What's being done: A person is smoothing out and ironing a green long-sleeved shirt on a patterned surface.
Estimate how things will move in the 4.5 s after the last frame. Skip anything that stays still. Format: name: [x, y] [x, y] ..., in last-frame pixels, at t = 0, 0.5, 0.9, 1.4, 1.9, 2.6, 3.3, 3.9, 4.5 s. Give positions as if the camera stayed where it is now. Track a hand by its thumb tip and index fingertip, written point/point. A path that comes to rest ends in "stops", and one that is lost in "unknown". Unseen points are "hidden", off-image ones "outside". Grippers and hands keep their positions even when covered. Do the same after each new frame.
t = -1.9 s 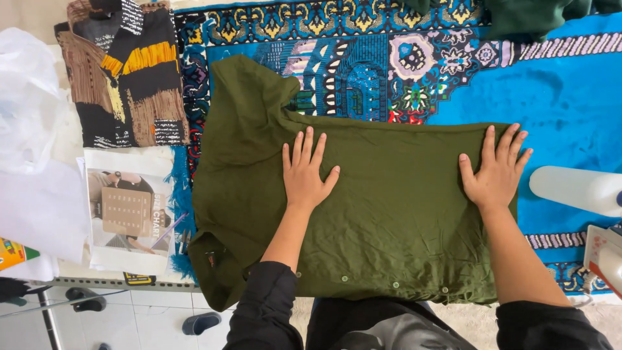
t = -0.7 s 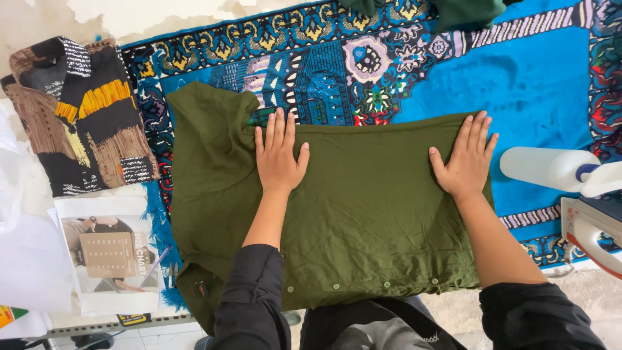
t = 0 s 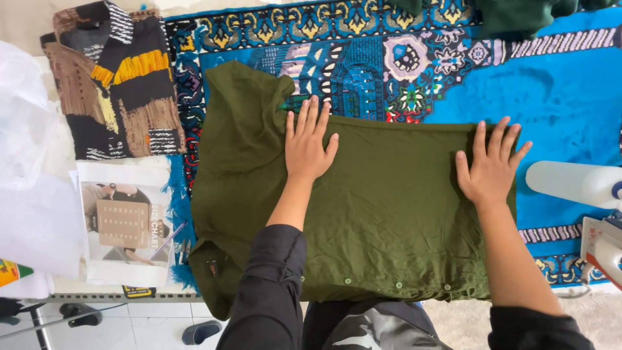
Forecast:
olive green button-up shirt: [350, 202] [349, 205] [354, 216] [354, 233] [352, 235] [351, 234] [349, 221] stops
white spray bottle: [579, 184] [579, 184] [579, 184] [579, 184] [579, 184] [578, 189] [501, 312] [467, 323] [443, 337]
left hand: [336, 133]/[327, 102] [323, 263]/[308, 237] [311, 277]/[285, 254] [243, 294]/[228, 286] [206, 297]/[192, 296] [222, 258]/[225, 258] [292, 344]/outside [306, 330]/[303, 320] outside/[320, 349]
right hand: [460, 152]/[483, 122] [457, 250]/[479, 226] [459, 255]/[479, 229] [496, 284]/[507, 263] [595, 192]/outside [617, 163]/outside [486, 318]/[484, 300] [448, 341]/[446, 325] outside

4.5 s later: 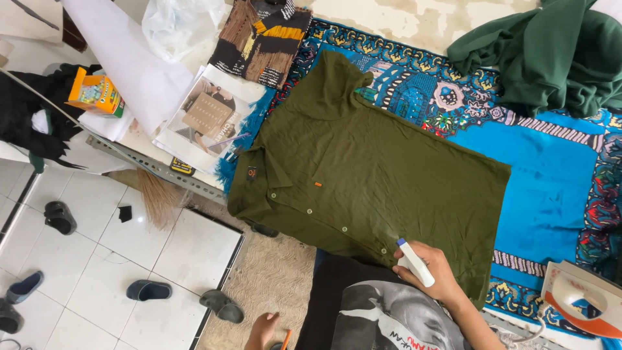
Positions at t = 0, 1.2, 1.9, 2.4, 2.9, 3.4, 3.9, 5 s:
white spray bottle: [413, 265] [464, 305] [482, 320] [467, 321] [461, 302] [486, 326] [496, 331] [586, 212]
left hand: [280, 311]/[276, 314] [284, 284]/[282, 285] [286, 287]/[282, 288] [288, 286]/[284, 288] [287, 288]/[283, 290] [288, 283]/[284, 284] [288, 280]/[285, 281] [288, 275]/[283, 274]
right hand: [392, 269]/[398, 261] [444, 303]/[448, 288] [466, 312]/[468, 308] [450, 319]/[453, 315] [445, 299]/[448, 294] [476, 311]/[479, 309] [488, 314]/[488, 312] [585, 194]/outside

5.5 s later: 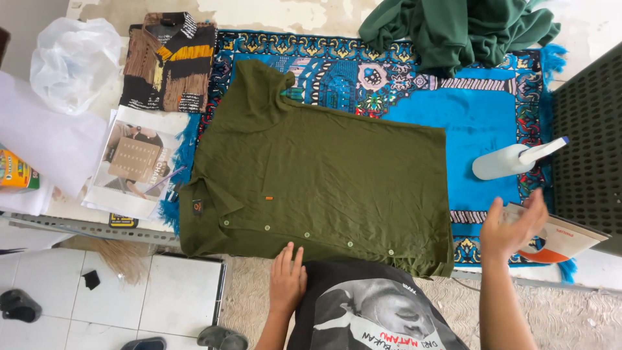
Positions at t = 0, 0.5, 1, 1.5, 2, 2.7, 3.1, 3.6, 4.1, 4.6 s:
white and orange iron: [552, 236] [552, 236] [543, 233] [431, 236] [361, 214] [381, 204] [407, 194] [442, 183] [471, 205] [480, 263]
left hand: [303, 266]/[301, 249] [312, 261]/[309, 237] [313, 264]/[310, 238] [315, 243]/[313, 242] [317, 252]/[315, 253] [312, 255]/[312, 254] [312, 255]/[311, 254] [312, 255]/[310, 256] [310, 255]/[308, 257] [321, 274]/[307, 282]
right hand: [502, 198]/[538, 190] [515, 251]/[559, 265] [526, 245]/[542, 243] [440, 245]/[448, 228] [367, 216]/[364, 200] [385, 204]/[385, 189] [407, 193]/[412, 180] [445, 176]/[454, 167] [479, 197]/[491, 192] [485, 259]/[494, 260]

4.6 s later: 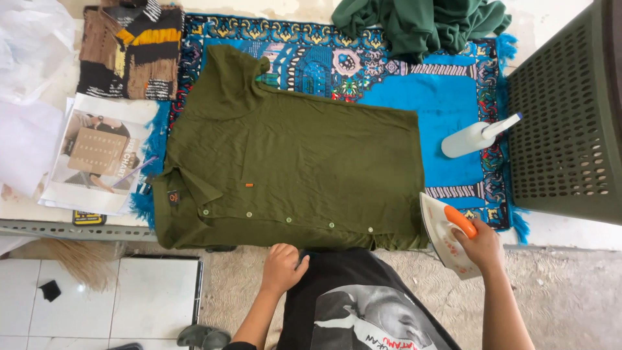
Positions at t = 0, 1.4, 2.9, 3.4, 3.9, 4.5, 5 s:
white and orange iron: [451, 234] [375, 207] [399, 215] [406, 221] [403, 221] [375, 213] [400, 213]
left hand: [307, 256]/[293, 265] [420, 231]/[417, 232] [379, 285]/[375, 284] outside [367, 337]/[364, 338] [369, 345]/[366, 348] [369, 339]/[367, 342]
right hand: [456, 230]/[463, 231] [382, 208]/[377, 195] [407, 215]/[402, 204] [417, 222]/[411, 210] [414, 221]/[408, 209] [383, 210]/[379, 199] [411, 214]/[403, 202]

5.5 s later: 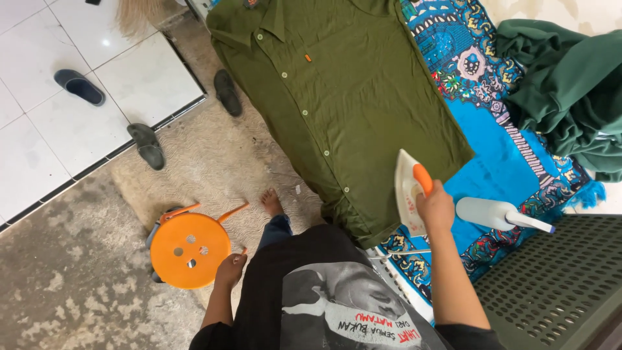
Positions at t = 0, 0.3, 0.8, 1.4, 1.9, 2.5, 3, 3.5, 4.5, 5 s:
white and orange iron: [414, 191] [407, 194] [424, 156] [412, 173] [453, 159] [458, 164] [420, 140] [403, 131] [439, 158] [438, 137]
left hand: [246, 254]/[243, 256] [246, 258]/[244, 264] [242, 259]/[239, 263] [250, 261]/[246, 264] [249, 230]/[246, 236] [295, 98]/[296, 77] [320, 89]/[328, 66] [320, 90]/[323, 69] [352, 102]/[366, 80] [352, 101]/[366, 80]
right hand: [421, 193]/[430, 190] [414, 200]/[419, 190] [433, 153]/[442, 151] [414, 172]/[426, 166] [461, 150]/[469, 155] [473, 158]/[478, 167] [425, 136]/[432, 142] [401, 132]/[409, 135] [439, 158]/[447, 159] [440, 137]/[451, 136]

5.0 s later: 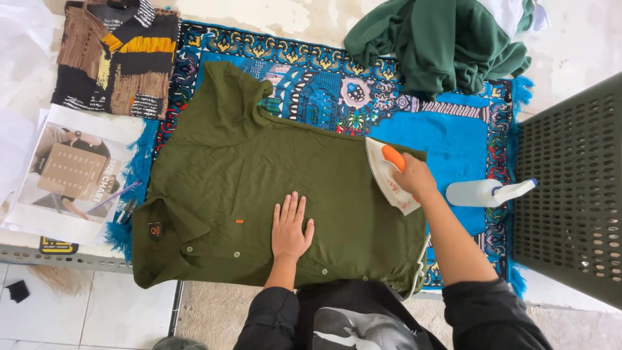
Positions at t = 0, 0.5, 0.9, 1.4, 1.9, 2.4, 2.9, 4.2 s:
white and orange iron: [393, 174] [403, 176] [376, 162] [359, 154] [389, 161] [361, 151] [366, 142] [417, 222]
right hand: [394, 175]/[400, 164] [407, 177]/[410, 164] [386, 165]/[384, 153] [366, 156]/[364, 146] [398, 163]/[397, 153] [370, 153]/[369, 144] [372, 141]/[373, 131] [422, 224]/[428, 221]

